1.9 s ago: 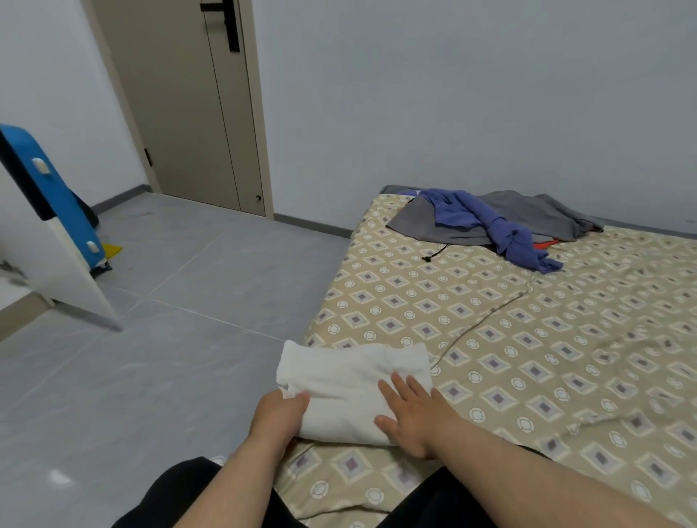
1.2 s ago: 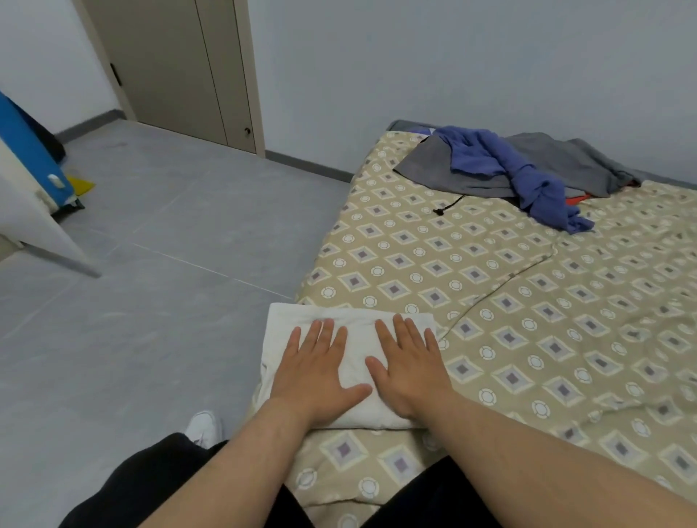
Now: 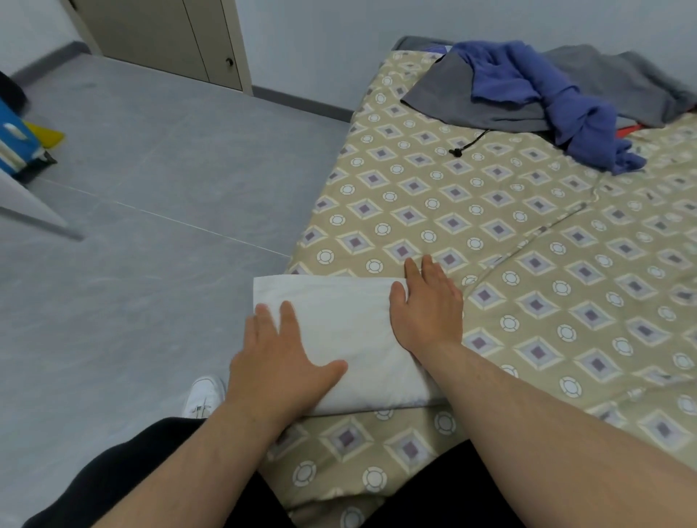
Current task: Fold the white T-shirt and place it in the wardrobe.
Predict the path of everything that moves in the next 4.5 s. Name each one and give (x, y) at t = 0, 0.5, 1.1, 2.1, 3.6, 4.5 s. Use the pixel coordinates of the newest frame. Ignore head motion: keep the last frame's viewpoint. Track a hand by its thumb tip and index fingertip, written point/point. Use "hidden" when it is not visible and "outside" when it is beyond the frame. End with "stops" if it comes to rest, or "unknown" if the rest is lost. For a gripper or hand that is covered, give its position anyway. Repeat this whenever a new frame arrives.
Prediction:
white T-shirt: (352, 344) (347, 343) (352, 365) (340, 266) hidden hidden
left hand: (342, 359)/(282, 300) (304, 325)/(291, 328) (298, 355)/(294, 352) (280, 254)/(273, 245) unknown
right hand: (400, 282)/(412, 259) (409, 286)/(428, 267) (410, 336)/(419, 329) (410, 246)/(421, 237) unknown

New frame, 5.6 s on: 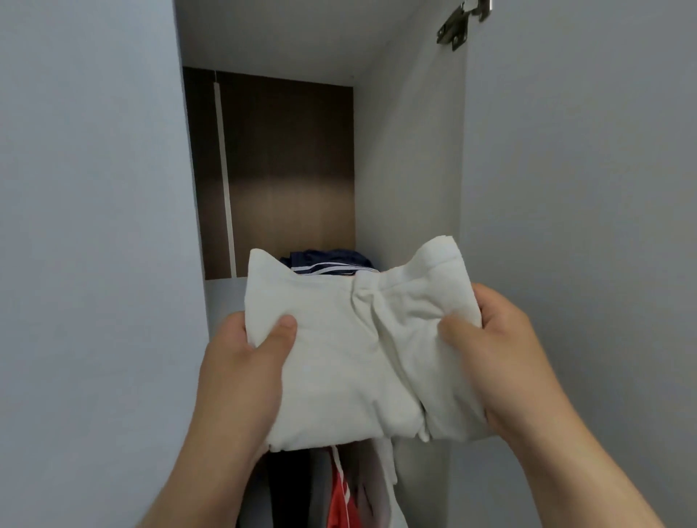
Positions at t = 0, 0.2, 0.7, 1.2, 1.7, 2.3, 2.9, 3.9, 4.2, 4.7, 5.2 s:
white T-shirt: (362, 354) (364, 303) (357, 320) (342, 262) (337, 285) (340, 287) (338, 287) (338, 287) (338, 287) (338, 287) hidden
left hand: (281, 308)/(278, 312) (296, 269)/(298, 274) (324, 294)/(311, 284) (299, 251)/(284, 232) (294, 282)/(276, 275) (330, 252)/(321, 242) (350, 275)/(318, 285) (330, 279)/(311, 282) (333, 310)/(308, 281) outside/(448, 507) outside
right hand: (450, 324)/(428, 306) (437, 266)/(443, 245) (414, 312)/(401, 278) (397, 247)/(384, 228) (394, 268)/(383, 258) (353, 272)/(354, 285) (348, 273)/(360, 275) (385, 287)/(387, 290) (382, 305)/(392, 301) outside outside

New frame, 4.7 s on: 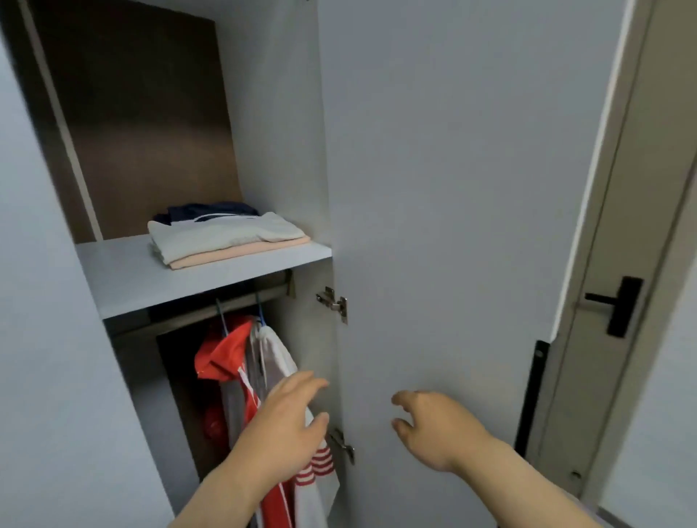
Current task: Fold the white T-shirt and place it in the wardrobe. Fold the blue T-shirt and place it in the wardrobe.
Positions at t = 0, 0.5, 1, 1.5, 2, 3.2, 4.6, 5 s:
left hand: (325, 406)/(330, 373) (545, 494)/(562, 478) outside unknown
right hand: (394, 413)/(392, 389) outside/(623, 505) outside unknown

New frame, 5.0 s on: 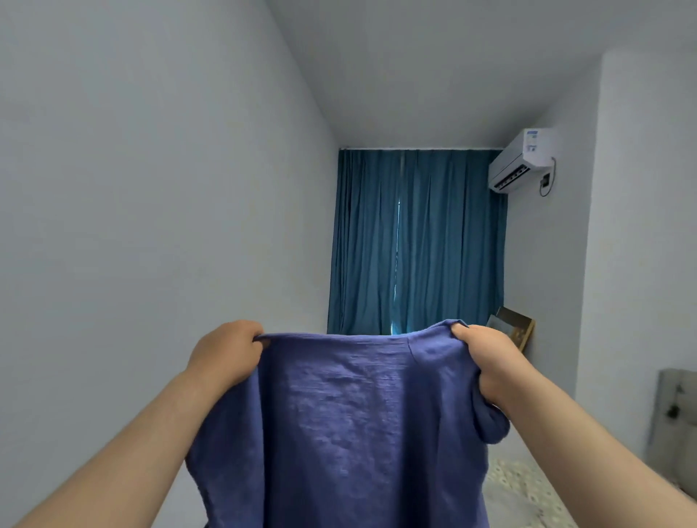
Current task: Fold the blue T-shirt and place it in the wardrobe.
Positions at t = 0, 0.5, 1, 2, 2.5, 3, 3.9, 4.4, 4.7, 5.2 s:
blue T-shirt with leaf print: (346, 446) (397, 451) (367, 437) (402, 411) (383, 435) (364, 437) (386, 456) (356, 469) (362, 473) (363, 472)
left hand: (256, 339)/(255, 349) (413, 395)/(408, 385) (365, 358)/(381, 361) (376, 382)/(379, 384) (352, 307)/(362, 317) (337, 331)/(335, 354) (320, 451)/(316, 442) (286, 345)/(286, 349) (286, 333)/(287, 351) (326, 349)/(296, 356)
right hand: (447, 330)/(447, 343) (403, 301)/(399, 299) (414, 342)/(428, 308) (414, 313)/(396, 315) (434, 376)/(425, 377) (370, 337)/(352, 336) (419, 323)/(429, 323) (434, 354)/(447, 364) (441, 366)/(438, 377) (443, 357)/(457, 361)

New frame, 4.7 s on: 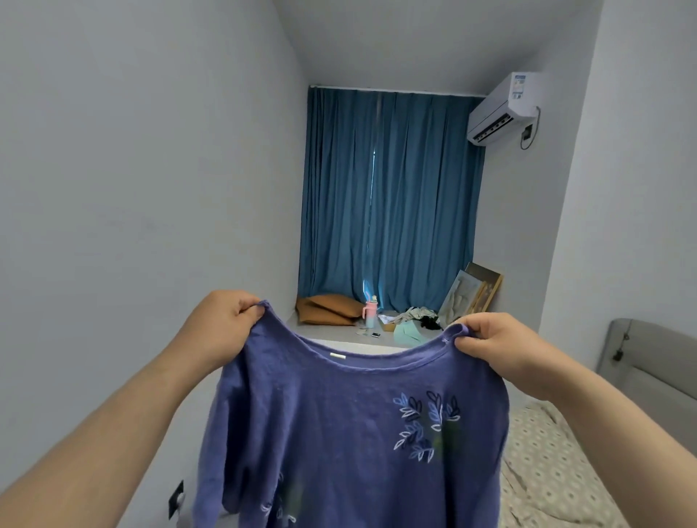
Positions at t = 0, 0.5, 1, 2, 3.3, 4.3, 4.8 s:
blue T-shirt with leaf print: (354, 457) (355, 456) (368, 460) (362, 464) outside outside (552, 501)
left hand: (258, 302)/(260, 325) (310, 321)/(272, 332) (313, 334)/(290, 327) (272, 318)/(286, 317) (435, 346)/(424, 358) (532, 377)/(537, 392) (426, 394)/(430, 406)
right hand: (451, 338)/(447, 351) (455, 328)/(473, 333) (470, 366)/(476, 363) (488, 401)/(505, 406) outside outside (577, 382)/(596, 396)

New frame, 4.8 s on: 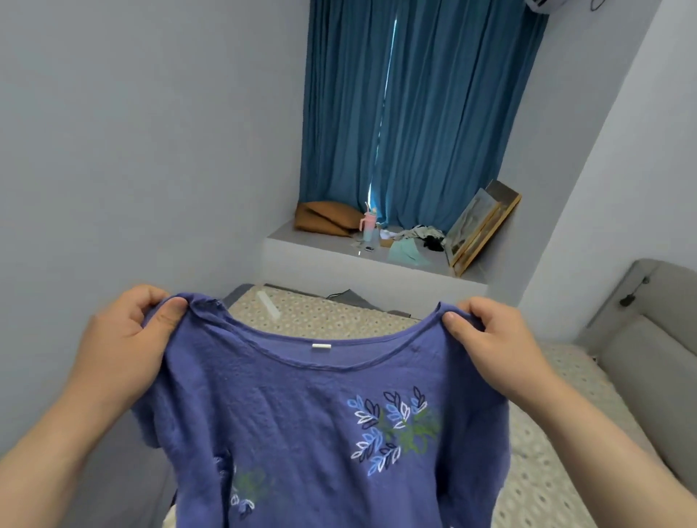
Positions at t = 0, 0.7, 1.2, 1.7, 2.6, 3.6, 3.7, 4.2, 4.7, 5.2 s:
blue T-shirt with leaf print: (325, 452) (239, 523) outside outside outside outside outside outside outside outside
left hand: (187, 297)/(181, 313) outside outside outside outside outside outside outside outside outside
right hand: (446, 314)/(460, 335) (294, 409)/(293, 419) (284, 478)/(285, 491) (418, 460)/(429, 477) outside outside outside outside outside outside

